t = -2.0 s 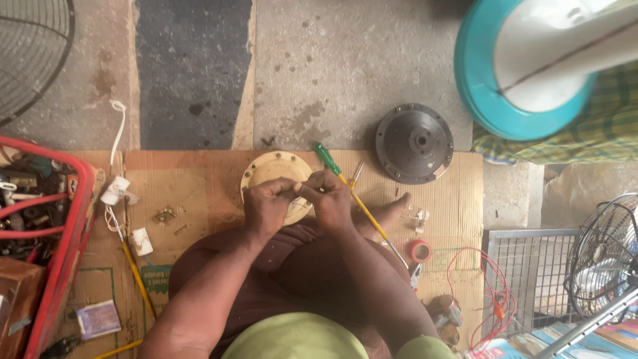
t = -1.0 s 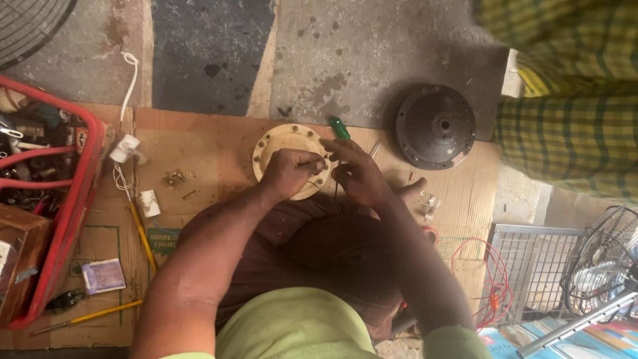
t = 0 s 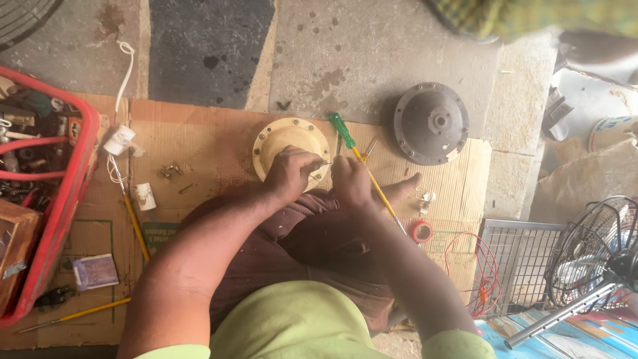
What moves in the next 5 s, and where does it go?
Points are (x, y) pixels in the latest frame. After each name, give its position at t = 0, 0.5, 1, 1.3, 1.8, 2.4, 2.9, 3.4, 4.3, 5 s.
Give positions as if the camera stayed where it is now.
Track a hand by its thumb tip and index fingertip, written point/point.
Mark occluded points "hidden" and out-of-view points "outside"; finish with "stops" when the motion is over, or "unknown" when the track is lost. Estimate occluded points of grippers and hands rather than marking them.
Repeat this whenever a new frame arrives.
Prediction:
thin motor lead wires: (328, 165) (321, 164) (314, 163) (312, 162) (311, 162) (309, 172) (309, 171) (307, 178) (305, 184) (301, 174)
left hand: (316, 164)/(321, 161) (310, 156)/(313, 156) (314, 160)/(314, 157) (311, 159)/(307, 161) (303, 164)/(307, 154) (298, 162)/(295, 155) (297, 161)/(297, 153) (300, 166)/(296, 157) stops
right hand: (341, 162)/(333, 170) (374, 146)/(374, 147) (322, 162)/(321, 155) (316, 157)/(318, 155) (318, 147)/(320, 140) (321, 151)/(322, 149) (320, 140)/(320, 140) (317, 165)/(315, 158) (311, 174)/(312, 169) (302, 171)/(301, 166)

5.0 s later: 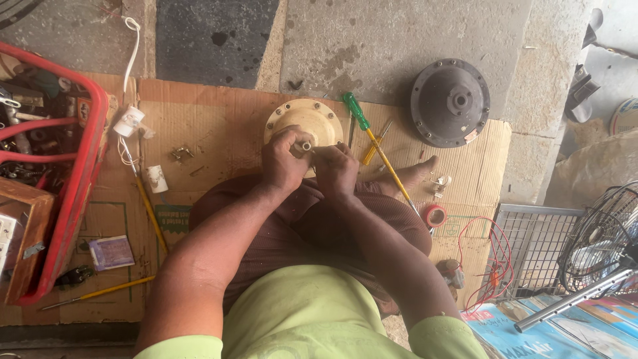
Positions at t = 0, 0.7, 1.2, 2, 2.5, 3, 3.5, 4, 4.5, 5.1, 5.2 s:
thin motor lead wires: (313, 156) (313, 156) (315, 155) (319, 157) (317, 153) (325, 145) (318, 163) (315, 165) (321, 147) (317, 158) (316, 157)
left hand: (311, 151)/(306, 140) (309, 150)/(307, 139) (309, 149)/(307, 138) (303, 150)/(308, 138) (296, 156)/(308, 140) (297, 155)/(309, 140) (296, 159)/(308, 143) stops
right hand: (315, 152)/(314, 147) (316, 148)/(318, 148) (318, 154)/(318, 148) (318, 158)/(327, 151) (319, 147)/(316, 139) (319, 149)/(317, 138) (315, 152)/(323, 149) (322, 158)/(322, 150) (324, 149)/(325, 139) (323, 149)/(319, 139) (321, 152)/(317, 140)

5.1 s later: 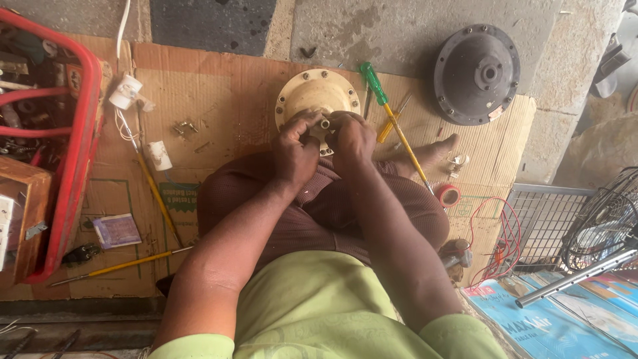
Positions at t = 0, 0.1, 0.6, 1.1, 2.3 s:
left hand: (309, 136)/(319, 117) (309, 136)/(319, 117) (318, 127)/(320, 112) (325, 124)/(327, 114) (322, 121)/(325, 111)

